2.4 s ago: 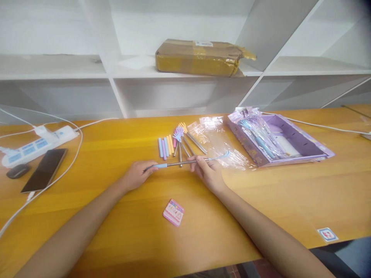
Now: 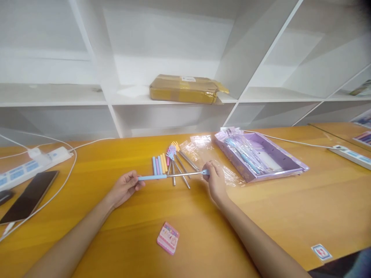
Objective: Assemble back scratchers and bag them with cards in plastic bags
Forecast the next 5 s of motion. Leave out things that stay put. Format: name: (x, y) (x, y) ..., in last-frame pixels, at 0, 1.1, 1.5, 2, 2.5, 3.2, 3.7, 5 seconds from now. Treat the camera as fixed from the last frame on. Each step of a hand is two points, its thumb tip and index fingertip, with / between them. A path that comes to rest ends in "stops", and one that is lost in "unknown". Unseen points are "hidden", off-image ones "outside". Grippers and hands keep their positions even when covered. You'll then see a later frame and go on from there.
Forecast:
blue telescopic back scratcher: (175, 175) (175, 179) (175, 180) (174, 180) (171, 177) (164, 185) (162, 187) (164, 195)
left hand: (139, 177)/(135, 181) (143, 180)/(138, 183) (143, 181)/(138, 184) (144, 181)/(139, 184) (148, 180)/(147, 181) (145, 188)/(138, 191) (141, 190)/(141, 195) (151, 197)/(146, 200)
right hand: (206, 161)/(206, 172) (198, 166)/(199, 179) (198, 168)/(198, 180) (197, 167)/(197, 180) (190, 170)/(187, 170) (186, 185)/(183, 184) (184, 188)/(181, 191) (178, 196)/(179, 200)

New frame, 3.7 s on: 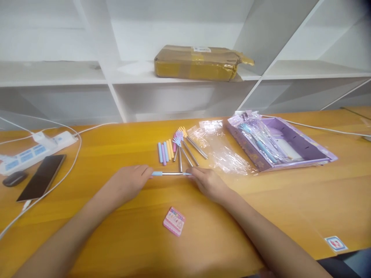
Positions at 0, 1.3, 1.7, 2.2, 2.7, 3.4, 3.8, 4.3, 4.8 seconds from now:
blue telescopic back scratcher: (168, 174) (170, 182) (168, 185) (166, 183) (156, 176) (156, 133) (166, 122) (162, 120) (165, 120)
left hand: (146, 176)/(146, 181) (157, 183)/(151, 186) (156, 186)/(153, 188) (156, 187)/(151, 188) (131, 174)/(129, 180) (57, 132)/(53, 151) outside (26, 139)/(23, 142) (54, 142)/(44, 145)
right hand: (191, 175)/(188, 179) (185, 183)/(186, 187) (183, 186)/(184, 188) (181, 185)/(182, 184) (185, 175)/(179, 175) (239, 110)/(235, 108) (299, 100)/(285, 99) (271, 110)/(265, 107) (268, 110)/(266, 104)

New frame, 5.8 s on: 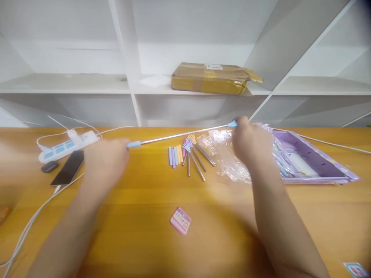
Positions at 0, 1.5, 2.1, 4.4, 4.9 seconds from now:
blue telescopic back scratcher: (177, 136) (164, 157) (176, 123) (183, 130) (168, 153)
left hand: (120, 148)/(121, 155) (141, 160)/(139, 168) (67, 127)/(72, 134) (143, 142)/(142, 140) (160, 156)/(157, 157)

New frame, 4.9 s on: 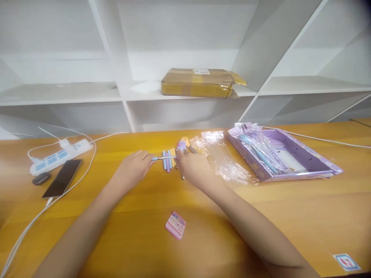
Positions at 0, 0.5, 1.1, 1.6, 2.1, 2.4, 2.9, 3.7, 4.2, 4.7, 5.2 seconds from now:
blue telescopic back scratcher: (161, 158) (159, 160) (154, 166) (154, 165) (155, 164) (152, 161) (169, 134) (183, 138) (178, 137) (172, 134) (151, 163)
left hand: (152, 161)/(150, 163) (150, 162)/(146, 165) (146, 168)/(141, 170) (146, 168)/(139, 171) (146, 166)/(142, 170) (141, 162)/(136, 166) (93, 151)/(89, 156) (112, 154)/(107, 159) (108, 153)/(102, 160) (98, 151)/(93, 159) (135, 166)/(135, 171)
right hand: (182, 159)/(182, 159) (180, 163)/(178, 163) (169, 169)/(173, 169) (170, 166)/(174, 169) (167, 166)/(174, 168) (178, 157)/(175, 161) (246, 124)/(242, 123) (260, 130)/(255, 133) (257, 125)/(251, 125) (250, 123)/(246, 122) (178, 160)/(175, 161)

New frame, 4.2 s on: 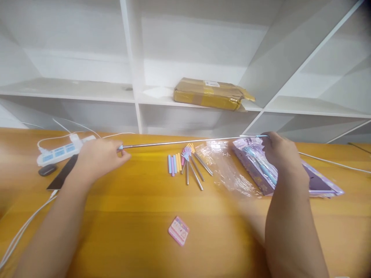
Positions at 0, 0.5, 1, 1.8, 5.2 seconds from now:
blue telescopic back scratcher: (188, 142) (183, 139) (160, 165) (160, 169) (170, 165)
left hand: (120, 151)/(113, 157) (111, 148)/(105, 155) (144, 166)/(143, 172) (149, 169)/(146, 175) unknown
right hand: (264, 139)/(258, 138) (258, 136)/(254, 135) (186, 165)/(183, 165) (171, 170)/(175, 172) (217, 160)/(203, 161)

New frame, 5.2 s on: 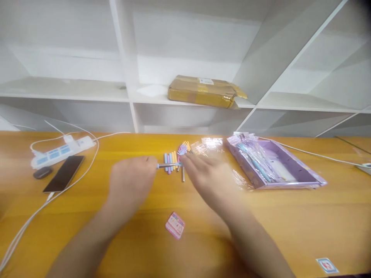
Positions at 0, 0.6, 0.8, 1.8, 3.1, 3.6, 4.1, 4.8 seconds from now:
blue telescopic back scratcher: (165, 165) (155, 159) (156, 161) (164, 146) (175, 136) (182, 140) (151, 157) (134, 153)
right hand: (209, 159)/(196, 160) (185, 162)/(181, 167) (187, 164)/(184, 168) (207, 143)/(212, 156) (248, 134)/(246, 131) (254, 138)/(252, 140) (171, 156)/(169, 159) (220, 158)/(222, 159)

